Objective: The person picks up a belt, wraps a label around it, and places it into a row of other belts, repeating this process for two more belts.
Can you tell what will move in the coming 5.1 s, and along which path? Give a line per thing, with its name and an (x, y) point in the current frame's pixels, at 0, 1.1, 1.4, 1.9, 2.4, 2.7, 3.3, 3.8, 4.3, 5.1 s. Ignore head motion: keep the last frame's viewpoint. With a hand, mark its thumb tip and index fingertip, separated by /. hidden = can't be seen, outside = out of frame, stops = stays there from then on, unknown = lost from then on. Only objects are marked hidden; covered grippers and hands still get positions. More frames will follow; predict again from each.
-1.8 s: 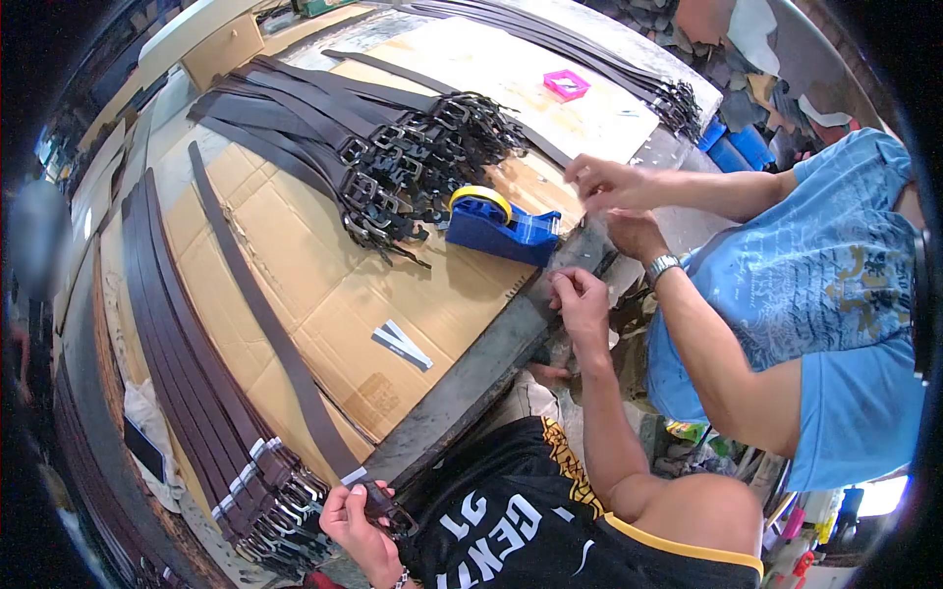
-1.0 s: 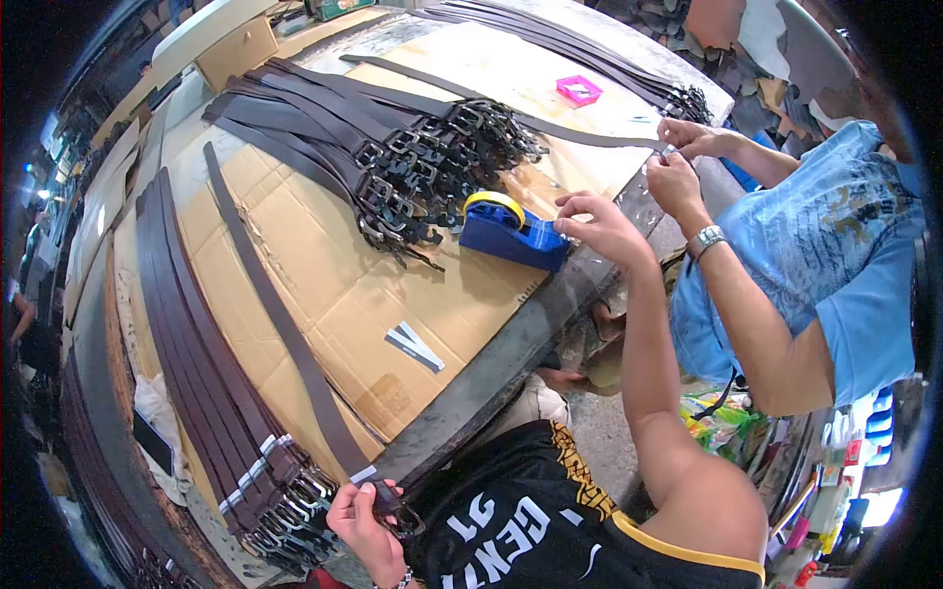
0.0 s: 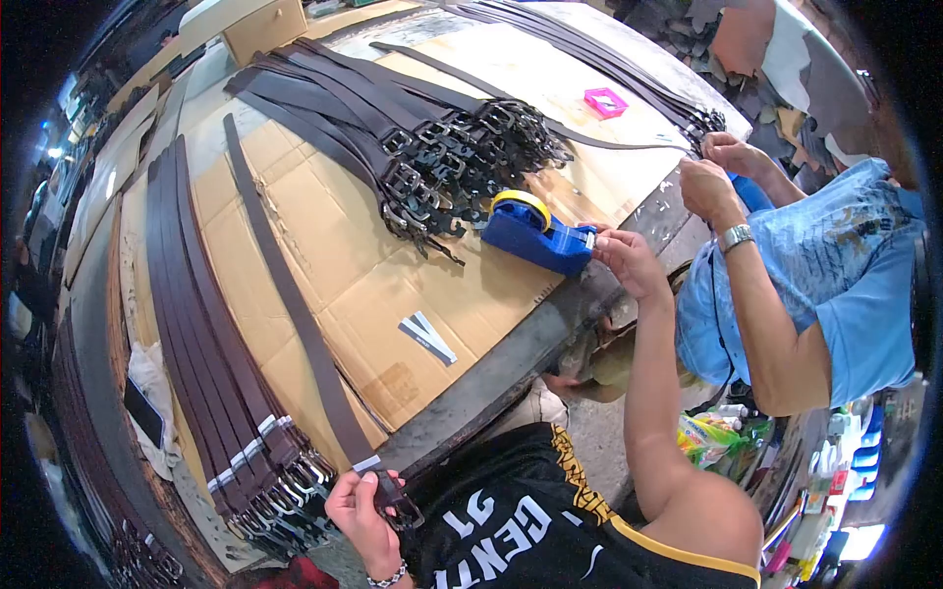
brown leather belt: (299, 317) (281, 370) (276, 376) (274, 375) (276, 375) (276, 374) (276, 378) (275, 377) (283, 368) (280, 369)
white paper label band: (365, 464) (353, 468) (344, 473) (344, 472) stops
left hand: (366, 473)/(375, 480) (362, 473)/(372, 477) (357, 478)/(367, 483) (357, 477)/(365, 476) (360, 476)/(365, 476) (357, 478)/(363, 477) (351, 478)/(360, 476) (340, 480)/(354, 476) (344, 469)/(365, 478) (334, 472)/(346, 472)
right hand: (601, 240)/(587, 238) (363, 465)/(356, 458) (354, 472)/(312, 454) (353, 474)/(309, 459) (349, 472)/(313, 459) (347, 469)/(312, 449) (349, 469)/(311, 429) (361, 448)/(347, 412) (354, 466)/(358, 460) (351, 462)/(356, 456)

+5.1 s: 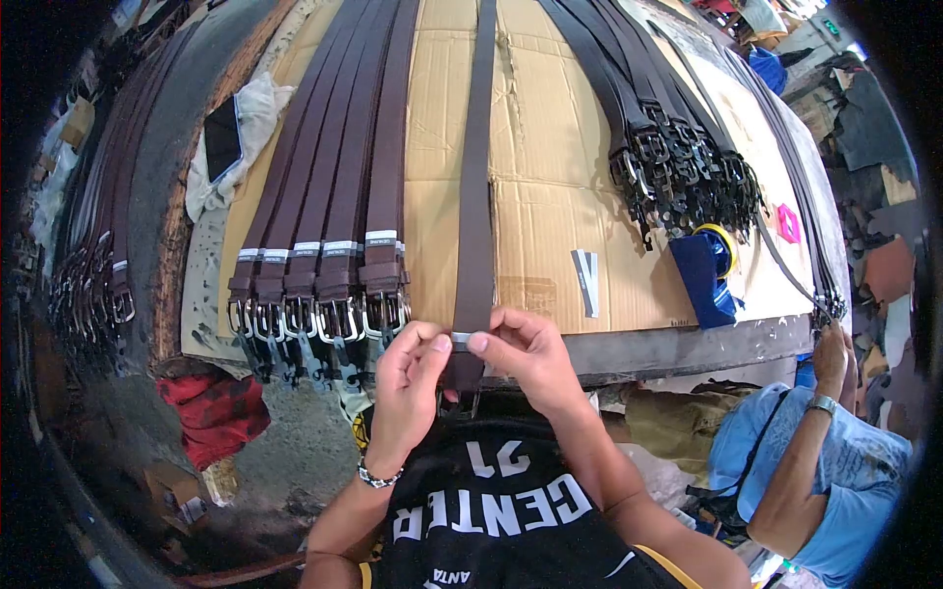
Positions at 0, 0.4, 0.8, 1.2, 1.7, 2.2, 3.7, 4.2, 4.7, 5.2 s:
brown leather belt: (474, 199) (491, 195) (492, 190) (491, 192) (490, 192) (489, 193) (494, 195) (493, 195) (494, 195) (488, 184)
white paper label band: (460, 339) (485, 331) (488, 338) (489, 345) (497, 348) (497, 349) (485, 350) (485, 351) (485, 349) (492, 347)
left hand: (445, 338)/(454, 345) (471, 361)/(474, 333) (465, 356)/(472, 329) (475, 339)/(475, 345) (484, 341)/(481, 351) (486, 343)/(479, 356) (473, 341)/(475, 351) (474, 343)/(473, 351) (471, 340)/(472, 350) (481, 347)/(474, 354)
right hand: (471, 340)/(476, 338) (500, 332)/(501, 326) (503, 338)/(513, 340) (495, 346)/(513, 350) (492, 357)/(504, 354) (493, 355)/(503, 354) (491, 355)/(503, 361) (493, 351)/(498, 361) (497, 351)/(501, 362) (497, 350)/(506, 359)

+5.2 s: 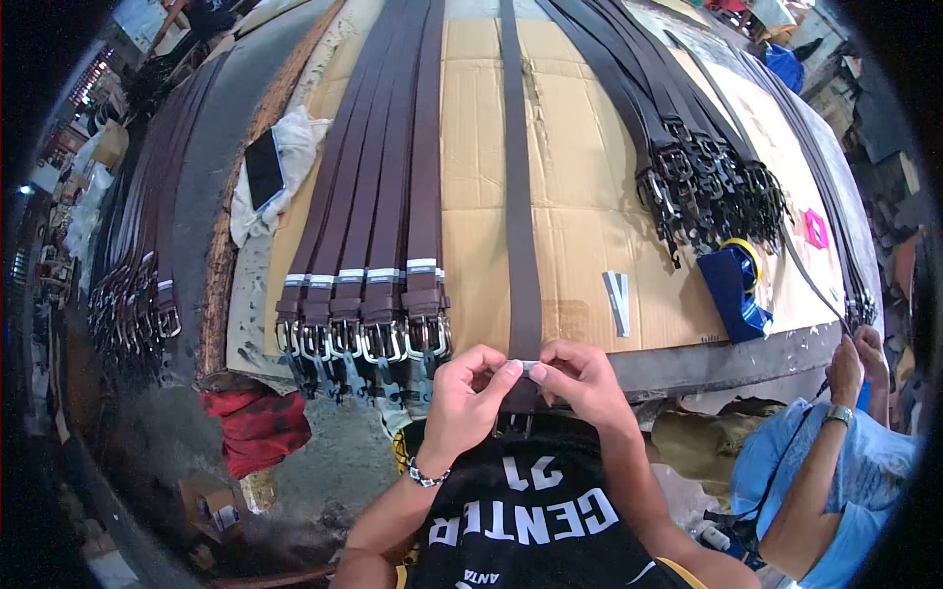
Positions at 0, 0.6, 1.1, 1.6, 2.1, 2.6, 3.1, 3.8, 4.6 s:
brown leather belt: (519, 214) (512, 203) (505, 196) (524, 195) (288, 98) (157, 144) (296, 200) (315, 118) (318, 134)
white paper label band: (526, 367) (520, 368) (538, 361) (505, 420) (432, 462) (338, 402) (325, 455) (287, 247) (279, 248)
left hand: (516, 366)/(509, 373) (505, 364)/(509, 376) (498, 397)/(535, 418) (502, 482)/(466, 460) (425, 509)/(410, 484) (343, 456)/(353, 433) (337, 500)/(347, 499) (283, 277)/(291, 284) (262, 288)/(272, 292)
right hand: (531, 369)/(539, 378) (532, 368)/(535, 378) (552, 362)/(542, 368) (540, 149)/(515, 144) unknown

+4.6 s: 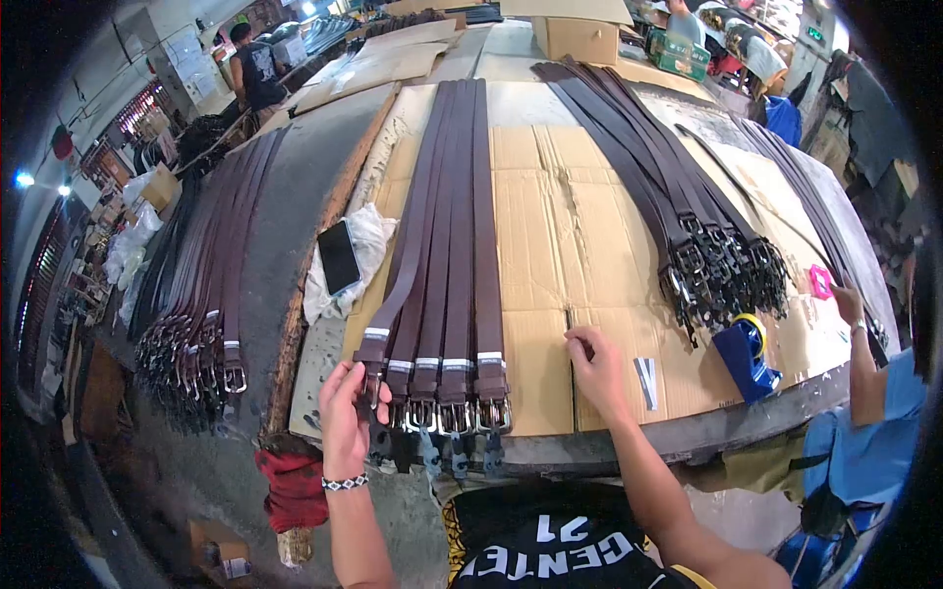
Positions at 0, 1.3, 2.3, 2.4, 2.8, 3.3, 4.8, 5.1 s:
brown leather belt: (413, 243) (448, 238) (431, 255) (433, 253) (428, 251) (413, 242) (399, 250) (397, 242)
white paper label band: (376, 334) (379, 311) (379, 345) (379, 345) (372, 347) (360, 351) (376, 364) (371, 339)
left hand: (358, 365)/(367, 369) (360, 340)/(371, 343) (358, 362)/(366, 375) (357, 362)/(365, 374) (349, 354)/(361, 369) (345, 365)/(349, 357) (366, 386)/(372, 378) (359, 358)/(365, 351)

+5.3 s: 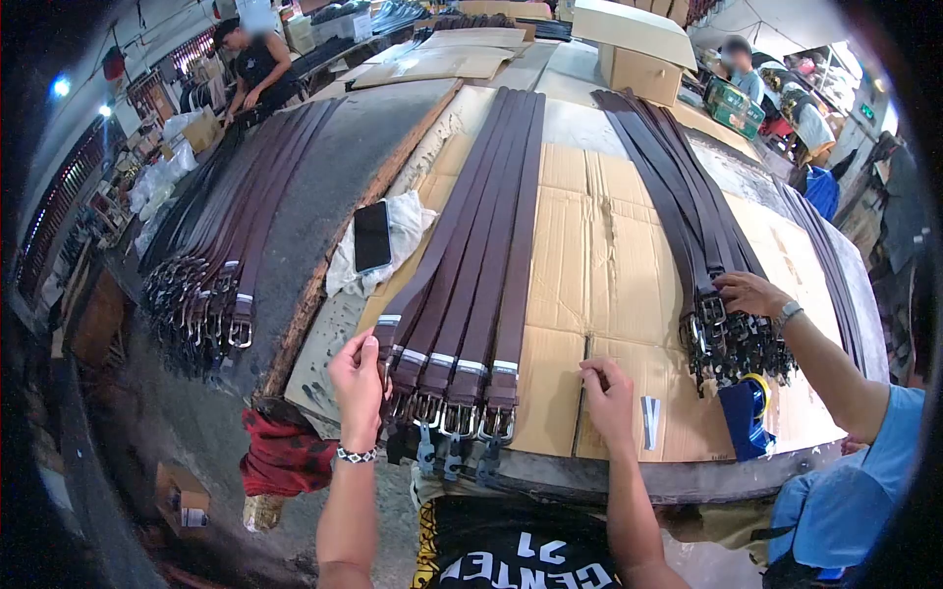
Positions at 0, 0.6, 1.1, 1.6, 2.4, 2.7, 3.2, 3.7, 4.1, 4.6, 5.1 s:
brown leather belt: (441, 236) (438, 233) (434, 239) (429, 252) (440, 248) stops
white paper label band: (387, 320) (379, 328) (381, 333) (383, 344) stops
left hand: (371, 336)/(378, 329) (361, 342)/(370, 336) (364, 344)/(370, 338) (374, 359)/(363, 349) (390, 390)/(378, 366) (392, 391)/(366, 356) (360, 353)/(364, 355) (389, 378)/(387, 365) (390, 392)/(390, 368) (388, 387)/(381, 362) (384, 421)/(352, 398)

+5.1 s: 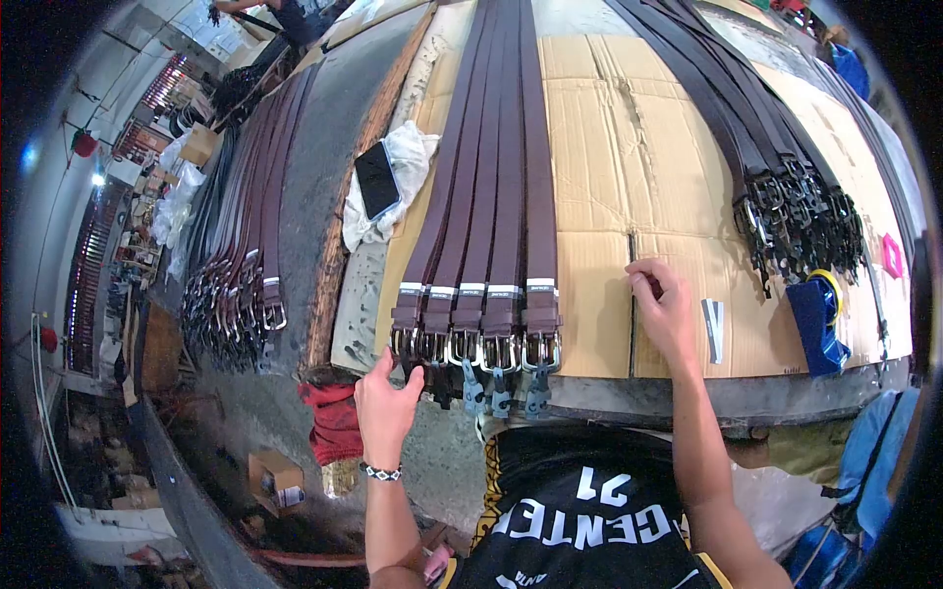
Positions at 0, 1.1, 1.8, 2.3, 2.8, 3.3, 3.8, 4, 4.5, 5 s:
brown leather belt: (443, 174) (445, 176) (446, 172) (447, 174) (446, 178) (448, 179) (450, 179) (451, 179) (474, 147) (474, 147)
left hand: (420, 369)/(386, 351) (419, 381)/(402, 377) (417, 329)/(382, 311) (416, 330)/(385, 313) (402, 318)/(390, 289) (375, 321)/(400, 295) (383, 318)/(402, 296) (394, 317)/(396, 293) (418, 310)/(411, 288) (400, 322)/(388, 300)
right hand: (638, 277)/(634, 272) (637, 277)/(634, 272) (638, 276)/(634, 271) (639, 276)/(634, 271) (638, 276)/(634, 273) (638, 277)/(635, 274) (637, 277)/(635, 273) (639, 277)/(635, 272) (648, 277)/(644, 268) (762, 245)/(767, 234)

